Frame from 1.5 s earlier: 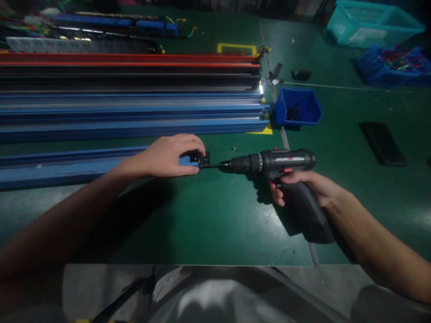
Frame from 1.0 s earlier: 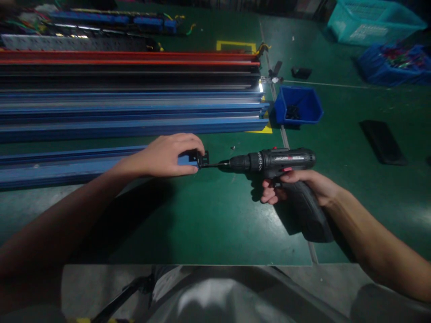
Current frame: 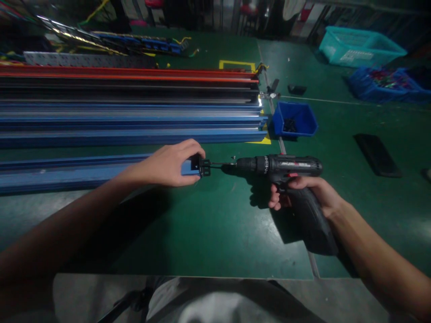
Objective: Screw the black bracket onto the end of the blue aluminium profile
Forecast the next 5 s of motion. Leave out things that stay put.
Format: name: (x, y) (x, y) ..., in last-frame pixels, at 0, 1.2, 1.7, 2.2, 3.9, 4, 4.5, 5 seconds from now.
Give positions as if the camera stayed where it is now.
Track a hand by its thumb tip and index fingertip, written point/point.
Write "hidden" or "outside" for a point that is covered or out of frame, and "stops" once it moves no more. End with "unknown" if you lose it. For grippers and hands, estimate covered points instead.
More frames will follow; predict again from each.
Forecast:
black cordless drill: (288, 171) (289, 170) (300, 164) (307, 156) (296, 173) stops
small dark screw: (233, 157) (233, 157) (233, 157) (233, 157) (205, 144) (205, 144) (204, 147) (206, 147)
left hand: (199, 176)/(203, 160) (201, 183)/(205, 155) (203, 181)/(203, 162) (229, 162)/(227, 155) (209, 144)/(201, 144) (209, 143)/(201, 144) (207, 142)/(200, 145) (212, 144)/(203, 144)
right hand: (290, 186)/(272, 190) (289, 186)/(271, 186) (298, 181)/(279, 179) (311, 177)/(293, 169) (300, 196)/(277, 194) stops

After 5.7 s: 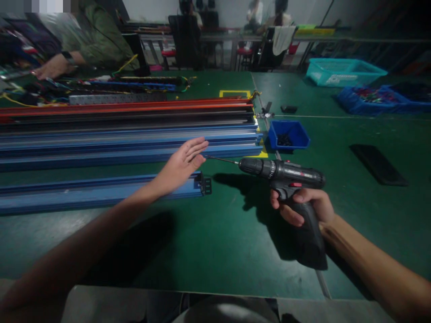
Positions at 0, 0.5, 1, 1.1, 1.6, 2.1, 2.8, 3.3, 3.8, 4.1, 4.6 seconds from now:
black cordless drill: (292, 178) (284, 177) (280, 178) (280, 178) (278, 177) (278, 177) (277, 176) (276, 172) (272, 165) stops
left hand: (205, 153)/(205, 142) (206, 165)/(201, 170) (205, 168)/(200, 174) stops
right hand: (295, 197)/(276, 197) (288, 196)/(275, 196) (283, 197)/(270, 197) (283, 197)/(270, 198) (283, 196)/(267, 197) (283, 196)/(266, 197) (282, 195)/(266, 196) (282, 190)/(266, 193) (281, 178)/(264, 185) (280, 177)/(267, 184) (274, 178)/(270, 186)

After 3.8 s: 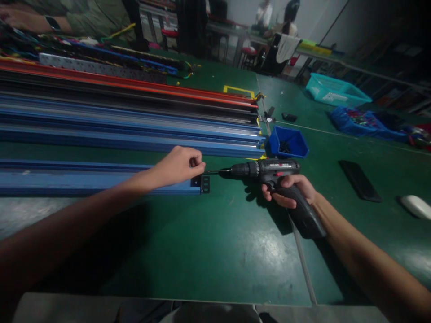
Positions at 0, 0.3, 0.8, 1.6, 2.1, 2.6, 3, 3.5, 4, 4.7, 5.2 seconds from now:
black cordless drill: (275, 170) (276, 169) (276, 170) (272, 171) (266, 168) stops
left hand: (204, 165)/(196, 171) (204, 164)/(195, 170) (204, 165)/(197, 170) (199, 165)/(191, 171) (192, 162)/(185, 169) stops
right hand: (282, 184)/(264, 190) (281, 184)/(268, 189) (276, 183)/(271, 191) (272, 183)/(265, 191) (267, 183)/(257, 189) stops

